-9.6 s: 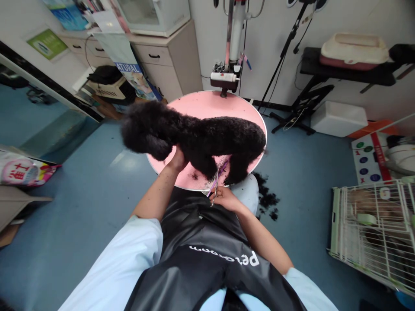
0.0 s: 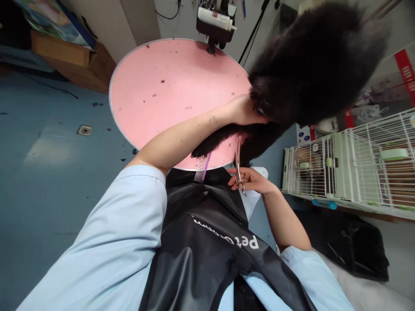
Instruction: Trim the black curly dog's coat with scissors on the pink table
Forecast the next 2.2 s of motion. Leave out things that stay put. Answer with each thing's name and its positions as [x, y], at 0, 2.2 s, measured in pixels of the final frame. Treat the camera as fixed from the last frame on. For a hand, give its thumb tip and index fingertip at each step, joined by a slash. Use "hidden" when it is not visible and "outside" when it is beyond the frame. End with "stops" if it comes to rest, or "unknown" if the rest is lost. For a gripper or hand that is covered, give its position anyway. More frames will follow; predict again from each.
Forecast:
black curly dog: [295, 82] [265, 79]
left hand: [269, 119]/[267, 109] [257, 115]/[254, 101]

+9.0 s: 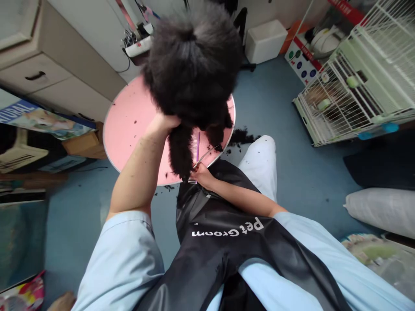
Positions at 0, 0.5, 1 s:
black curly dog: [195, 86] [188, 87] [181, 89]
left hand: [194, 105]/[183, 96] [185, 105]/[180, 100] [192, 109]/[180, 88]
right hand: [186, 175]/[192, 166] [195, 178]/[199, 171] [197, 181]/[202, 176]

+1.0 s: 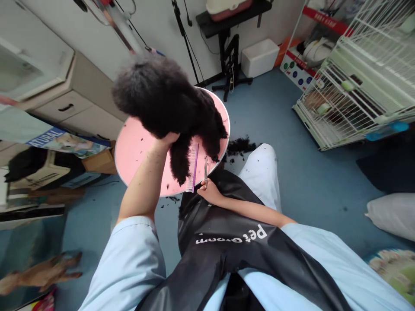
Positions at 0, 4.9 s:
curved metal grooming scissors: [206, 175] [218, 168]
left hand: [188, 125]/[177, 109] [189, 126]/[186, 118]
right hand: [198, 190]/[202, 185] [213, 178]/[215, 171]

